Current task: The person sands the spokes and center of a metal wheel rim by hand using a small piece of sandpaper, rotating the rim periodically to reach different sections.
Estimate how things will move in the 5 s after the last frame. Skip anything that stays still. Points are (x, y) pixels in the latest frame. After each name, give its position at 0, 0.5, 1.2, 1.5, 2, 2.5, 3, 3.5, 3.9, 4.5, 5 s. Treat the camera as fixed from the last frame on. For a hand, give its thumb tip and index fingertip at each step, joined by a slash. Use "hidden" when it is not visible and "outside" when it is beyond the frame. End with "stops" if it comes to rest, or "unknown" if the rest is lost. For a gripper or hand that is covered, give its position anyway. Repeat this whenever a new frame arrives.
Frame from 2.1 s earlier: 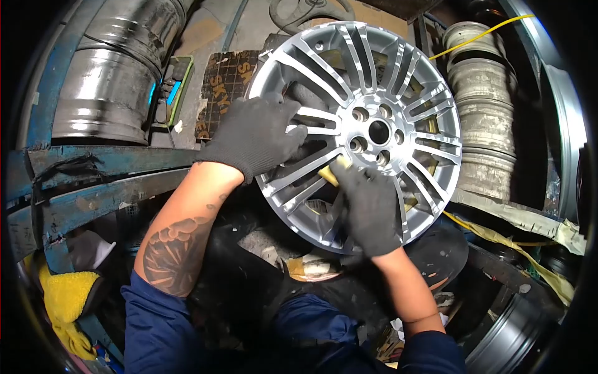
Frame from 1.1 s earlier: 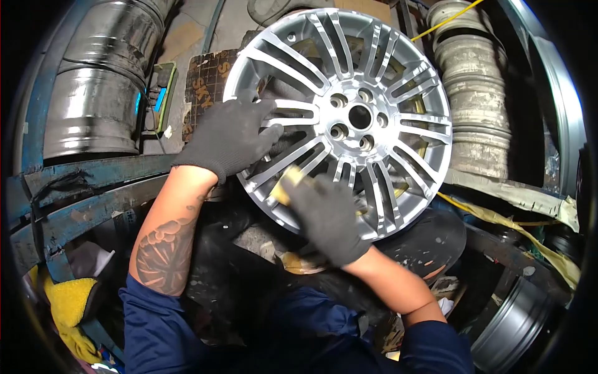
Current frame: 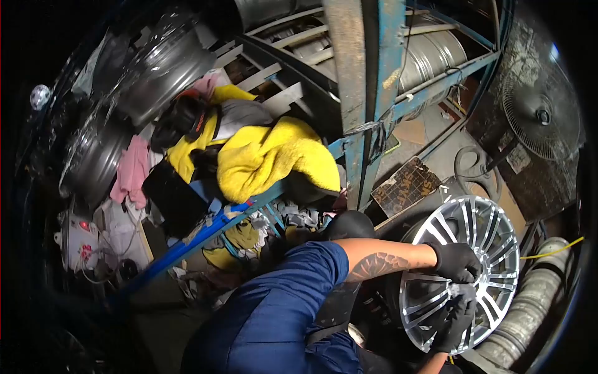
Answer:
small yellow and grey sandpaper piece: (462, 291) (443, 309) (445, 346) (439, 345) (442, 323) (445, 327) (449, 331) (453, 335) (453, 332) (453, 317) (440, 290)
right hand: (464, 296)/(460, 293) (435, 317)/(445, 310) (434, 353)/(438, 354) (425, 354)/(430, 356) (434, 327)/(436, 327) (435, 333)/(438, 330) (453, 336)/(453, 337) (443, 342)/(448, 340) (440, 341)/(447, 339) (443, 323)/(448, 320) (445, 295)/(436, 287)

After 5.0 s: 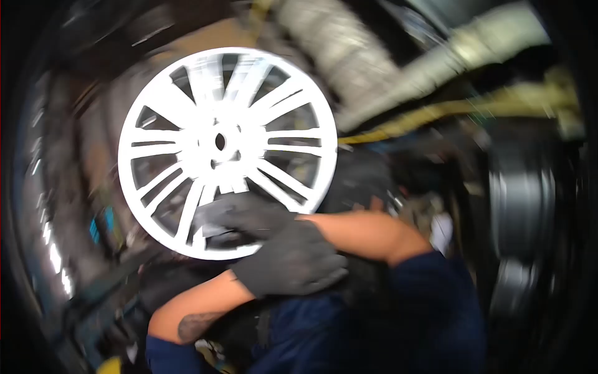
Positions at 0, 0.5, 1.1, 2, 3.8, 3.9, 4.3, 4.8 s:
small yellow and grey sandpaper piece: (211, 223) (218, 211) (243, 220) (268, 231) hidden (271, 229) (252, 187) (207, 154)
left hand: (337, 273)/(340, 263) (453, 320)/(457, 298) (456, 355)/(436, 344) (465, 325)/(463, 315) unknown
right hand: (216, 221)/(210, 223) (226, 209)/(224, 212) (245, 225)/(248, 224) (278, 239)/(275, 234) unknown

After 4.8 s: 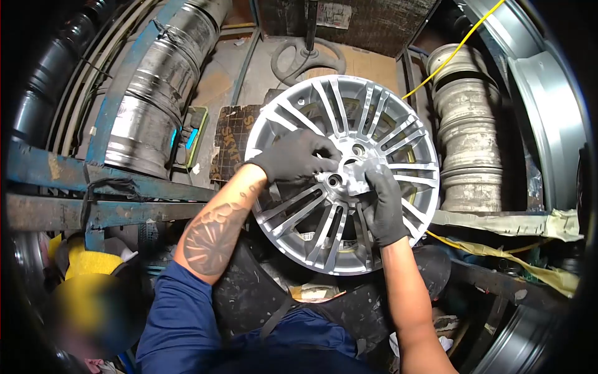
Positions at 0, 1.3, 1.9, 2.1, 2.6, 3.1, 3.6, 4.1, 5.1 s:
small yellow and grey sandpaper piece: (353, 178) (314, 198) (281, 224) (299, 206) (285, 216) (272, 230) (305, 206) (300, 205) (327, 208)
left hand: (329, 163)/(329, 156) (282, 140)/(279, 133) (279, 138)/(282, 133) (280, 142)/(284, 137) (284, 139)/(285, 135) (285, 145)/(290, 140) (278, 152)/(294, 145) (287, 154)/(291, 145) (297, 153)/(302, 149)
right hand: (369, 169)/(361, 164) (317, 222)/(305, 201) (290, 239)/(281, 223) (296, 230)/(290, 210) (290, 232)/(285, 213) (285, 243)/(275, 223) (312, 229)/(302, 206) (300, 225)/(298, 207) (329, 212)/(320, 194)

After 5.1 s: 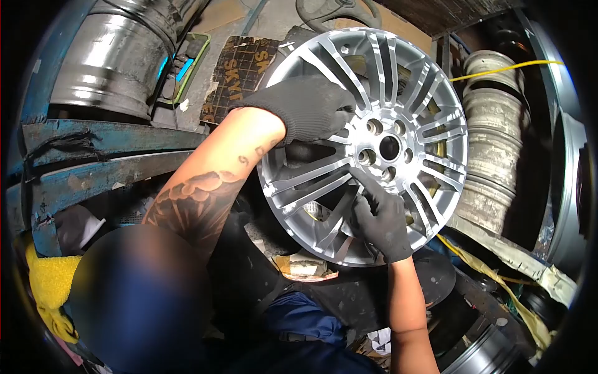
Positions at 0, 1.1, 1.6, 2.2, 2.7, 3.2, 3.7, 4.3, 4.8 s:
small yellow and grey sandpaper piece: (359, 194) (445, 215) (456, 189) (412, 182) (394, 173) (364, 176) (332, 206) (308, 227) (352, 189)
left hand: (347, 118)/(347, 112) (322, 83)/(308, 50) (334, 48)/(330, 59) (382, 129)/(378, 112) (378, 153)/(369, 150) (358, 122)/(354, 112) (355, 123)/(347, 112) (352, 120)/(343, 111) (347, 128)/(347, 113)
right hand: (361, 200)/(353, 173) (457, 203)/(451, 202) (470, 177)/(460, 182) (435, 164)/(427, 165) (402, 177)/(398, 170) (359, 203)/(356, 186) (334, 234)/(323, 214) (322, 241)/(310, 228) (352, 207)/(349, 195)

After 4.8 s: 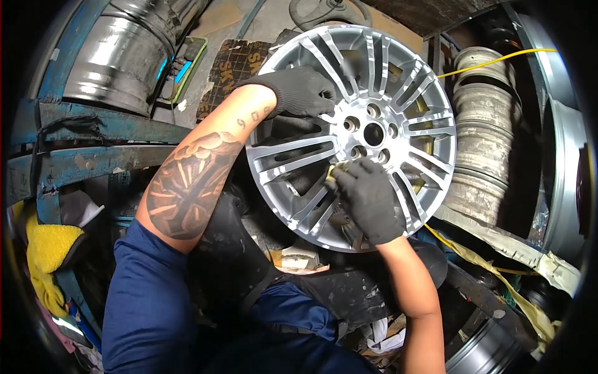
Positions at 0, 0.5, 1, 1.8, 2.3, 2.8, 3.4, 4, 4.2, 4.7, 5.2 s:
small yellow and grey sandpaper piece: (333, 174) (318, 190) (301, 213) (302, 211) (313, 199) (330, 178) (321, 187) (335, 171) (331, 175) (306, 203) (318, 191)
left hand: (328, 117)/(329, 105) (332, 111)/(332, 103) (333, 109)/(330, 100) (330, 106)/(330, 102) (331, 109)/(331, 101) (332, 109)/(331, 101) (325, 115)/(331, 105) (329, 109)/(331, 102) stops
right hand: (333, 191)/(330, 179) (327, 208)/(320, 194) (315, 218)/(309, 203) (316, 219)/(303, 206) (322, 224)/(306, 203) (328, 208)/(318, 186) (335, 205)/(325, 181) (342, 195)/(335, 174) (335, 199)/(330, 176) (323, 219)/(309, 202) (324, 216)/(314, 200)

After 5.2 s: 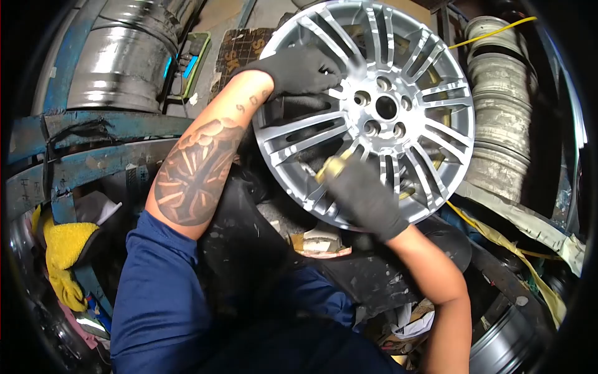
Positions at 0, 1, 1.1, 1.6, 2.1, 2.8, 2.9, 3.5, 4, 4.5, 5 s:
small yellow and grey sandpaper piece: (331, 168) (345, 149) (331, 165) (337, 155) (337, 157) (343, 156) (323, 179) (332, 164) (340, 155) (327, 164) (378, 135)
left hand: (337, 84)/(334, 80) (337, 82)/(333, 78) (338, 82)/(334, 79) (337, 83)/(334, 78) (334, 87)/(336, 83) (335, 86)/(336, 79) (336, 81)/(334, 76) (335, 83)/(334, 76) (334, 82)/(334, 75) (339, 81)/(338, 75) (373, 118)/(363, 117)
right hand: (339, 195)/(327, 178) (348, 183)/(339, 160) (341, 190)/(332, 171) (344, 177)/(336, 159) (345, 180)/(342, 167) (346, 191)/(336, 170) (340, 194)/(330, 177) (337, 199)/(324, 177) (340, 191)/(327, 167) (343, 180)/(329, 165) (387, 121)/(375, 128)

